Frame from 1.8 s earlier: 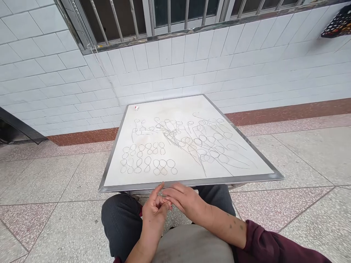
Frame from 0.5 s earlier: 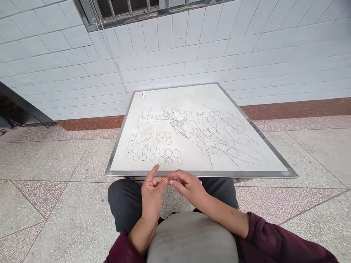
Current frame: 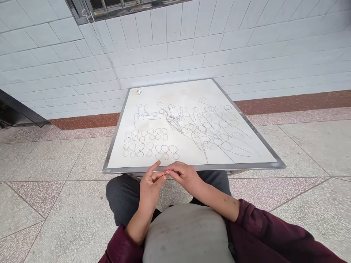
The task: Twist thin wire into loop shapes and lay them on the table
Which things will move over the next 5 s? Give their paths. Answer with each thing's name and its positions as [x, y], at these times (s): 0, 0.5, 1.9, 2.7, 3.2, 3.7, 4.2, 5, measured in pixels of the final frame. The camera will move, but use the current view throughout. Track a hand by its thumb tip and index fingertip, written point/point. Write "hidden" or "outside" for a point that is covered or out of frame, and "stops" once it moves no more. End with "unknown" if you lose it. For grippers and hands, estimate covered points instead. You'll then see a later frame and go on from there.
thin wire loop: [165, 173] [163, 171] [170, 175] [164, 177] [162, 176] [163, 176] [164, 177] [164, 180]
left hand: [167, 175]/[160, 162] [163, 175]/[159, 164] [170, 179]/[165, 168] [161, 172]/[153, 163] [159, 171]/[150, 161] [161, 173]/[152, 162] [163, 174]/[153, 163] [163, 176]/[155, 166]
right hand: [169, 171]/[165, 173] [166, 176]/[161, 168] [174, 171]/[168, 173] [166, 179]/[167, 180] [164, 179]/[163, 177] [166, 177]/[164, 181] [165, 179]/[165, 183] [165, 182]/[164, 183]

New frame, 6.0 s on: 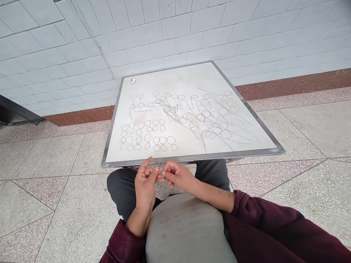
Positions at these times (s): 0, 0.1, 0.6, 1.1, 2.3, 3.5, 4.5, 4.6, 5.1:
thin wire loop: [161, 172] [161, 172] [161, 173] [160, 174] [164, 168] [164, 169] [169, 171] [169, 170] [169, 168]
left hand: [158, 168]/[153, 158] [159, 168]/[154, 159] [161, 170]/[153, 160] [165, 177]/[157, 160] [162, 172]/[153, 160] [165, 174]/[156, 161] [170, 176]/[162, 163] [170, 175]/[163, 164] [164, 172]/[163, 165]
right hand: [161, 173]/[165, 175] [161, 173]/[165, 174] [161, 175]/[165, 174] [160, 173]/[158, 176] [166, 159]/[165, 167] [167, 163]/[162, 164] [173, 165]/[169, 166] [173, 165]/[170, 166] [175, 163]/[172, 164]

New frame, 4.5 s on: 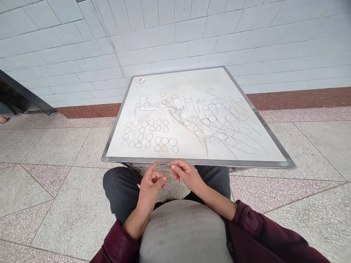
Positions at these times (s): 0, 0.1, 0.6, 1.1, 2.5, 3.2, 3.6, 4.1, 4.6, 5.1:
thin wire loop: [166, 171] [167, 170] [167, 168] [169, 176] [164, 165] [167, 166] [180, 151] [184, 141] [186, 144] [184, 144]
left hand: [167, 176]/[160, 163] [167, 176]/[161, 164] [161, 172]/[162, 165] [168, 180]/[167, 170] [164, 170]/[158, 159] [161, 161]/[161, 154] [169, 154]/[167, 147] [167, 168]/[166, 163] [167, 172]/[167, 166] [168, 173]/[167, 167]
right hand: [171, 166]/[167, 166] [172, 166]/[168, 166] [173, 164]/[170, 165] [172, 172]/[167, 171] [168, 160]/[168, 159] [174, 165]/[173, 157] [185, 150]/[186, 147] [184, 147]/[187, 143] [185, 147]/[185, 143] [183, 150]/[184, 144]

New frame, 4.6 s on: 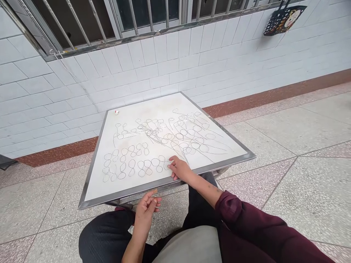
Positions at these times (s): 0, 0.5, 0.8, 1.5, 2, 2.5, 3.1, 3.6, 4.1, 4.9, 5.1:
thin wire loop: hidden hidden hidden hidden hidden [182, 154] [188, 150] [161, 175] [148, 193] [143, 196] [142, 196]
left hand: [158, 198]/[157, 192] [159, 199]/[158, 193] [159, 200]/[158, 195] [154, 216]/[154, 214] [158, 215]/[158, 215] [158, 218]/[158, 216] [161, 218]/[161, 218] [138, 175]/[136, 163] [138, 185]/[134, 175] [134, 189]/[127, 179] [134, 189]/[127, 179]
right hand: [169, 166]/[169, 162] [169, 170]/[168, 164] [167, 170]/[168, 163] [175, 181]/[173, 182] [184, 160]/[183, 158] [183, 155]/[183, 156] [192, 141]/[189, 142] [165, 176]/[163, 177] [155, 196]/[153, 196] [148, 199]/[148, 199] [148, 200]/[148, 200]

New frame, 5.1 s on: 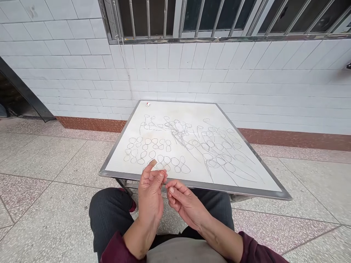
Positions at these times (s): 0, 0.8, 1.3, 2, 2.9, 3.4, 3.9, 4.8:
thin wire loop: [166, 183] [166, 183] [166, 185] [173, 180] [177, 187] stops
left hand: [161, 172]/[155, 162] [163, 171]/[151, 160] [161, 172]/[149, 160] [164, 172]/[152, 160] [169, 183]/[157, 162] [175, 186]/[162, 163] [175, 186]/[164, 164] [173, 183]/[164, 165]
right hand: [171, 188]/[168, 189] [171, 186]/[171, 187] [170, 187]/[170, 188] [184, 176]/[182, 182] [186, 184]/[181, 181] [183, 188]/[174, 186] [181, 191]/[173, 188] [181, 189]/[171, 184]

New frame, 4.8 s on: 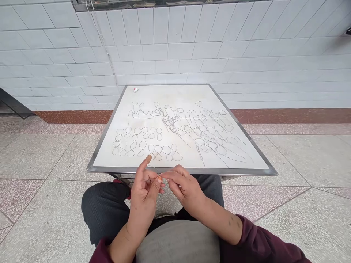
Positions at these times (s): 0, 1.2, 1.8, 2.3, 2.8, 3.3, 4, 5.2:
left hand: [161, 177]/[150, 157] [156, 174]/[150, 161] [159, 176]/[154, 163] [160, 177]/[155, 161] [162, 179]/[155, 160] [163, 182]/[156, 160] [167, 181]/[159, 165] [163, 177]/[154, 165]
right hand: [170, 180]/[159, 177] [166, 177]/[162, 181] [169, 180]/[163, 182] [168, 180]/[160, 177] [168, 181]/[161, 180] [165, 185]/[160, 178] [169, 176]/[167, 175] [168, 177]/[166, 174]

